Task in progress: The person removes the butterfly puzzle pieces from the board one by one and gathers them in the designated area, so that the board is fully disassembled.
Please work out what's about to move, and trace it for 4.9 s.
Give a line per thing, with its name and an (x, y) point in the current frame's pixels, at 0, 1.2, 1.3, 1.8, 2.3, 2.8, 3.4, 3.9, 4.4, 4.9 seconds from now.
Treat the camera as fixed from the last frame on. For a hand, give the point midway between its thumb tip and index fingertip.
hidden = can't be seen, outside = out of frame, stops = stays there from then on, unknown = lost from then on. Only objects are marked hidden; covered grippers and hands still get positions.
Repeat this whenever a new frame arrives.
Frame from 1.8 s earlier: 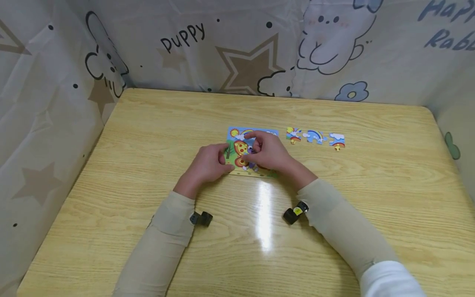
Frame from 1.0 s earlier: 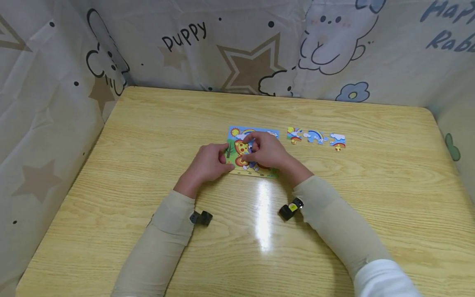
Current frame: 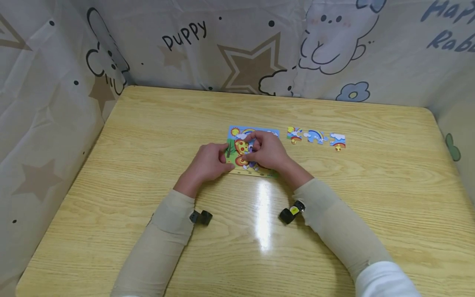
puzzle piece with yellow wing and green tree: (239, 147) (239, 147) (239, 147) (240, 147) (248, 148) (265, 149) (285, 151) (295, 151) stops
right hand: (242, 150) (243, 151) (244, 151) (244, 149) (251, 150) (267, 151) (287, 152) (297, 153) (298, 154) (291, 152)

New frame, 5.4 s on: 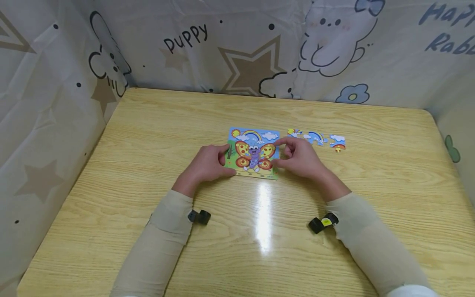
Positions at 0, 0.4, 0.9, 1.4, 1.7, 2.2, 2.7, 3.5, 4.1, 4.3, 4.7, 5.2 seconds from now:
puzzle piece with purple butterfly face: (255, 152) (255, 152) (254, 152) (255, 151) (254, 151) (254, 152) (254, 151) (255, 151) (264, 151) (273, 151) (289, 151) (305, 153)
right hand: (271, 155) (259, 153) (253, 152) (253, 151) (253, 152) (253, 152) (252, 151) (253, 152) (267, 154) (275, 154) (290, 154) (306, 154)

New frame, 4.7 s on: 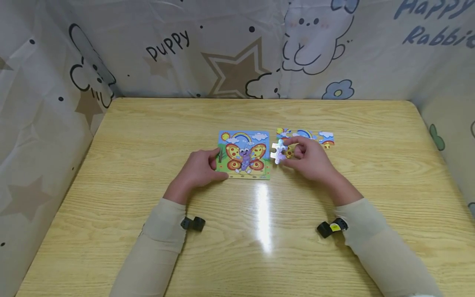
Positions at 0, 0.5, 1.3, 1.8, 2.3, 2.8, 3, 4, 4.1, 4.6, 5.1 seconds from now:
puzzle piece with purple butterfly face: (279, 151) (295, 151) (306, 154) stops
right hand: (281, 153) (296, 153) (307, 155) (295, 152) (288, 152) (276, 151) (269, 153) (261, 155) stops

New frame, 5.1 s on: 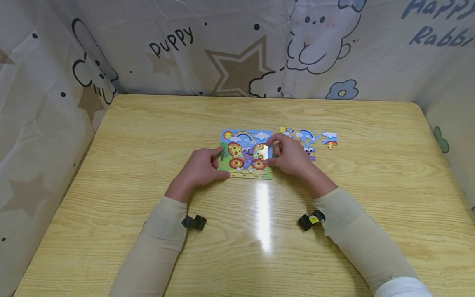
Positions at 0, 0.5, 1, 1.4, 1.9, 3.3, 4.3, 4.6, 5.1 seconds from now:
puzzle piece with yellow wing and blue edge: (261, 152) (261, 151) (261, 151) (261, 151) (262, 151) (306, 154) (331, 155) stops
right hand: (264, 154) (262, 154) (262, 154) (263, 154) (264, 155) (307, 156) (332, 158) (331, 158) (311, 154)

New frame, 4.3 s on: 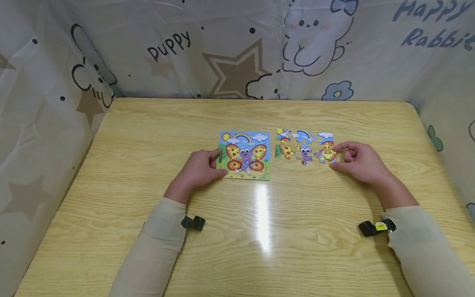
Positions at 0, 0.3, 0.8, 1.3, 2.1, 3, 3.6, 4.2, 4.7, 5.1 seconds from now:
right hand: (328, 157) (328, 158) (307, 155) (281, 156) (246, 159) (231, 161) stops

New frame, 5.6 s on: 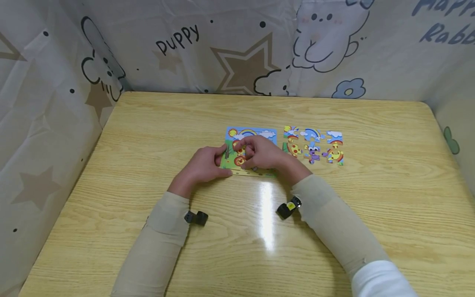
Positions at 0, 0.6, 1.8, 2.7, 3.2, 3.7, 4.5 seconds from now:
corner puzzle piece with orange wing and grass: (236, 162) (237, 161) (240, 161) (269, 166) (283, 169) (291, 171) (284, 168)
right hand: (238, 159) (238, 162) (244, 162) (272, 169) (285, 171) (292, 174) (275, 167)

